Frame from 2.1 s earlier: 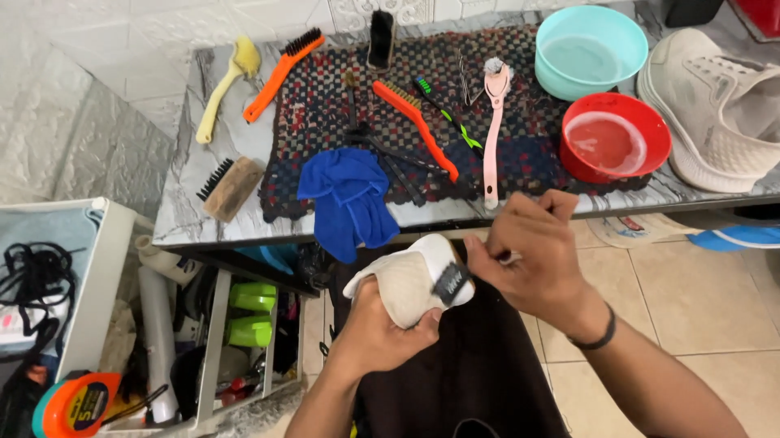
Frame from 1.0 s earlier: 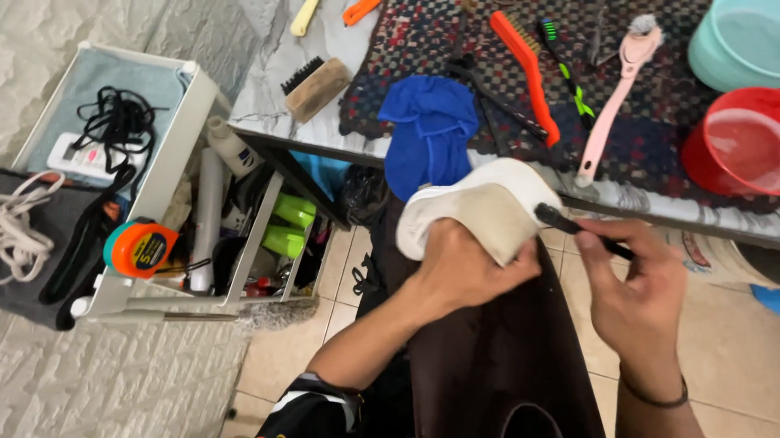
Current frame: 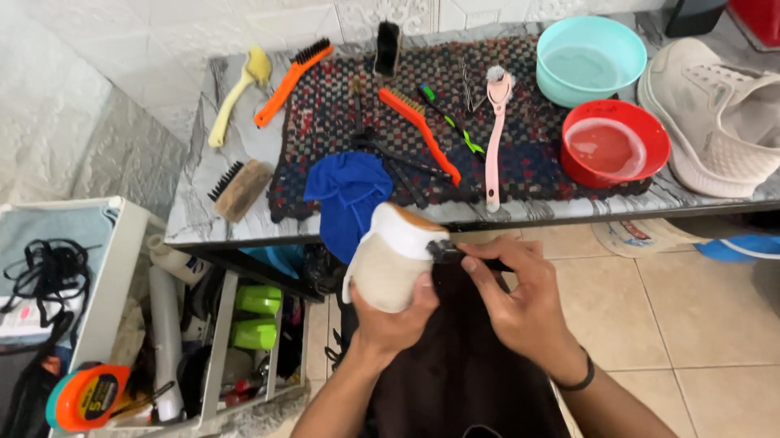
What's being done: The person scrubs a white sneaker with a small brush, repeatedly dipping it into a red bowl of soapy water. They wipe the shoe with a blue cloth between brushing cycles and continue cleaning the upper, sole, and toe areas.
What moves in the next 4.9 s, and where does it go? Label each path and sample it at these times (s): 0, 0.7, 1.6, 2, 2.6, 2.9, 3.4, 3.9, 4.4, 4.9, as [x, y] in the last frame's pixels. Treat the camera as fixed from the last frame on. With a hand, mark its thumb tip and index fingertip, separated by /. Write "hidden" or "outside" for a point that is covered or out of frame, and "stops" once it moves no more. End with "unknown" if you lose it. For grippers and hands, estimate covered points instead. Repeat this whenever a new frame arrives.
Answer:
white and beige sneaker: [392, 255] [387, 265] [389, 278] [388, 282] [398, 279] [394, 273] [394, 274] [379, 267] [374, 270] [354, 294]
small black brush: [485, 260] [467, 272] [459, 289] [453, 289] [444, 269] [450, 268] [440, 266] [443, 281] [484, 284] [487, 179]
left hand: [432, 286]/[415, 274] [371, 260]/[376, 239] [358, 268]/[371, 245] [359, 272]/[364, 247] [381, 268]/[381, 240] [374, 264]/[375, 238] [383, 256]/[389, 265] [352, 256]/[363, 241] [328, 258]/[339, 237] [294, 276]/[312, 254]
right hand: [465, 256]/[459, 250] [448, 271]/[444, 263] [452, 292]/[449, 279] [443, 292]/[442, 285] [432, 271]/[435, 261] [438, 270]/[442, 261] [425, 259]/[429, 255] [431, 276]/[430, 278] [454, 278]/[452, 273] [484, 188]/[479, 163]

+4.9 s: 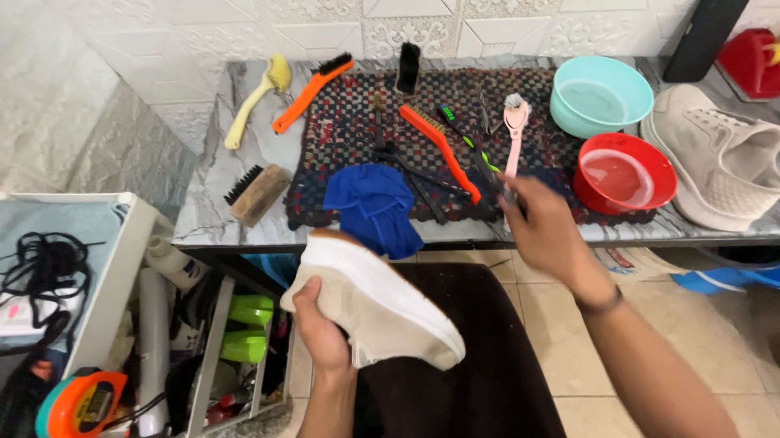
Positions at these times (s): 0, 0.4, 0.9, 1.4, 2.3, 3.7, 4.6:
white and beige sneaker: [372, 302] [342, 316] [374, 306] [427, 302] [390, 288] [325, 290] [246, 321]
small black brush: [502, 192] [465, 145] stops
blue cloth: [372, 207] [356, 212] [359, 227] [459, 260] [433, 249] [413, 302] [341, 185]
left hand: [312, 281]/[329, 260] [284, 300]/[304, 278] [351, 294]/[356, 260] [473, 336]/[466, 314] [368, 292]/[371, 235] [263, 318]/[251, 309] [93, 363]/[112, 309]
right hand: [503, 201]/[498, 176] [369, 211]/[384, 175] [413, 236]/[412, 206] [419, 250]/[425, 230] [438, 278]/[432, 262] [409, 316]/[407, 311] [341, 139]/[339, 123]

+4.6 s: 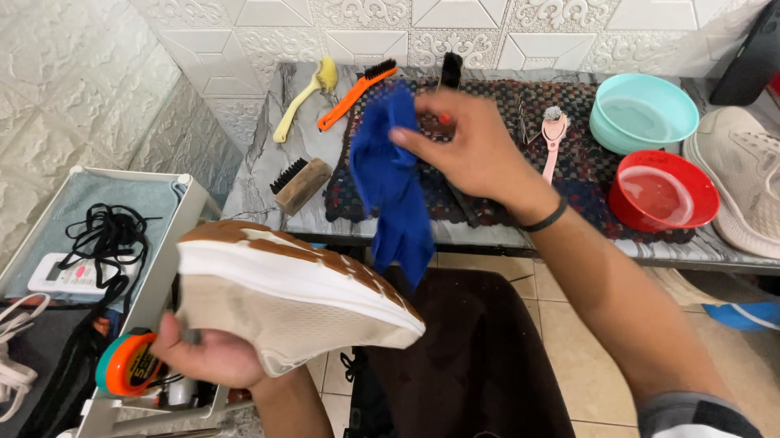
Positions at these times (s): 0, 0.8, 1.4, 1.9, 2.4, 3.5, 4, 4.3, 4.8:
white and beige sneaker: [292, 294] [376, 274] [394, 241] [393, 244] [401, 237] [405, 233] [402, 235] stops
small black brush: [501, 152] [501, 152] [501, 152] [503, 149] [684, 111] [599, 206] [465, 194] [472, 204] [478, 196]
blue cloth: [390, 176] [390, 146] stops
left hand: [166, 313]/[181, 270] [288, 262]/[316, 251] [341, 187]/[347, 182] [357, 170]/[366, 170] [363, 164]/[363, 182] [370, 161]/[376, 174] [372, 161]/[378, 169] [381, 160]/[388, 167] [376, 162]/[389, 169]
right hand: [394, 135]/[391, 120] [459, 183]/[462, 178] [572, 181]/[556, 160] [504, 175]/[518, 170] [693, 107]/[685, 117] [639, 215]/[623, 203] [465, 196]/[477, 196] [473, 203]/[482, 205] [473, 203]/[476, 201]

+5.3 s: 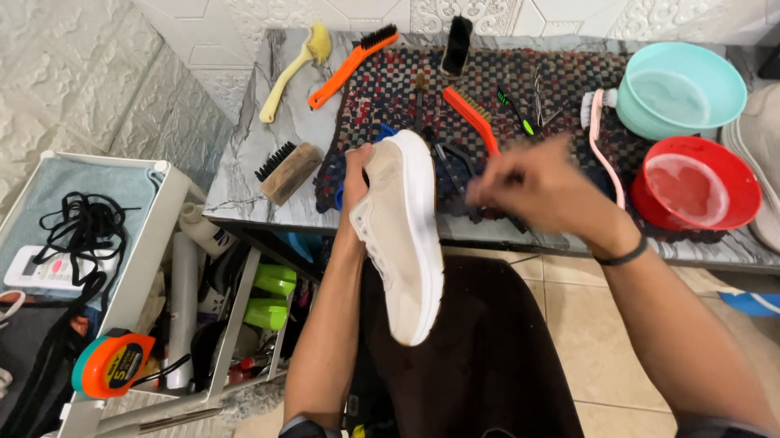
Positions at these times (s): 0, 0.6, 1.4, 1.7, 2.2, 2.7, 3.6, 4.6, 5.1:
small black brush: [475, 195] [478, 193] [486, 178] [484, 174] [490, 181] [486, 181] [437, 172] [432, 121] [425, 206]
right hand: [473, 203]/[476, 197] [463, 198]/[470, 196] [482, 170]/[491, 168] [478, 169]/[486, 169] [489, 174]/[498, 172] [485, 172]/[491, 172] [417, 150]/[442, 156] [405, 101]/[437, 108] [396, 207]/[426, 195]

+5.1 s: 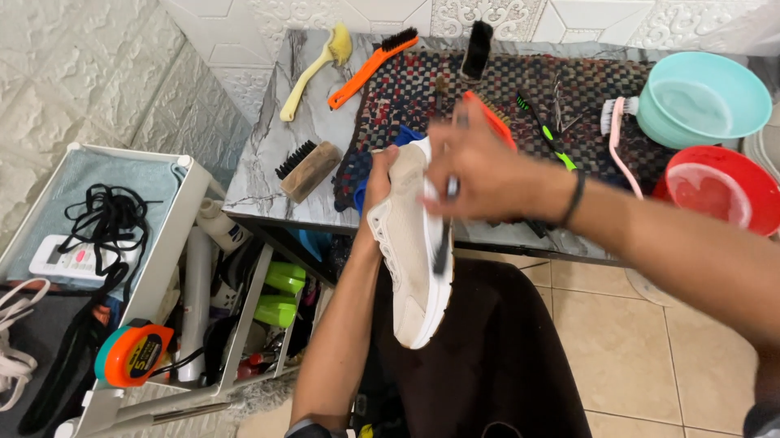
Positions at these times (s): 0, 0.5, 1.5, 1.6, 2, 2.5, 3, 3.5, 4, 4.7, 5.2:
white and beige sneaker: [412, 241] [420, 236] [428, 228] [431, 226] [432, 223] [426, 222] [425, 226] [432, 229] [436, 198] stops
small black brush: [448, 209] [471, 234] [474, 324] [506, 304] [513, 303] [472, 316] [464, 310] [557, 240] [742, 212] [567, 256] [507, 247]
left hand: [396, 155]/[408, 158] [391, 152]/[406, 166] [398, 152]/[404, 164] [402, 155]/[405, 149] [403, 156]/[405, 144] [418, 165]/[403, 151] [413, 163]/[402, 166] [414, 161]/[406, 150] [432, 99]/[407, 139] [435, 102]/[423, 141] [436, 100]/[429, 144]
right hand: [418, 209]/[448, 198] [447, 218]/[473, 217] [446, 305]/[485, 327] [486, 269]/[529, 293] [500, 260]/[543, 291] [447, 292]/[482, 306] [472, 283]/[466, 305] [571, 187]/[618, 215] [769, 219]/[779, 224] [547, 227]/[582, 245] [491, 224]/[519, 246]

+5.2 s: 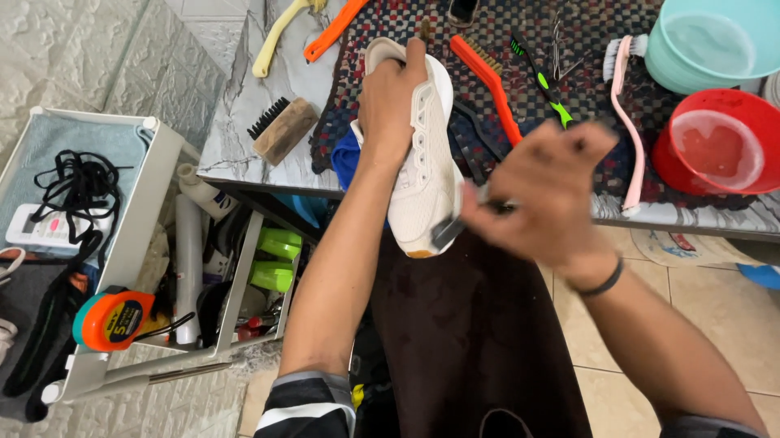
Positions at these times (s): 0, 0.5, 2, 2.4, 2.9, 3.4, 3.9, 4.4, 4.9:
white and beige sneaker: [422, 151] [425, 153] [429, 151] [426, 153] [429, 153] [430, 152] [431, 152] [431, 154] [436, 159]
small black brush: [485, 204] [496, 205] [523, 184] [491, 222] [497, 196] [498, 164] [507, 165] [741, 136] outside
left hand: [413, 42]/[407, 94] [417, 44]/[410, 97] [416, 44]/[415, 98] [412, 41]/[407, 95] [415, 44]/[416, 97] [417, 41]/[419, 97] [416, 42]/[416, 97] [436, 38]/[427, 85] [455, 160]/[403, 102]
right hand: [468, 180]/[499, 203] [480, 172]/[513, 198] [519, 145]/[549, 183] [476, 188]/[505, 221] [483, 163]/[506, 186] [482, 133]/[507, 154] [489, 132]/[521, 159] [758, 133]/[767, 141] outside

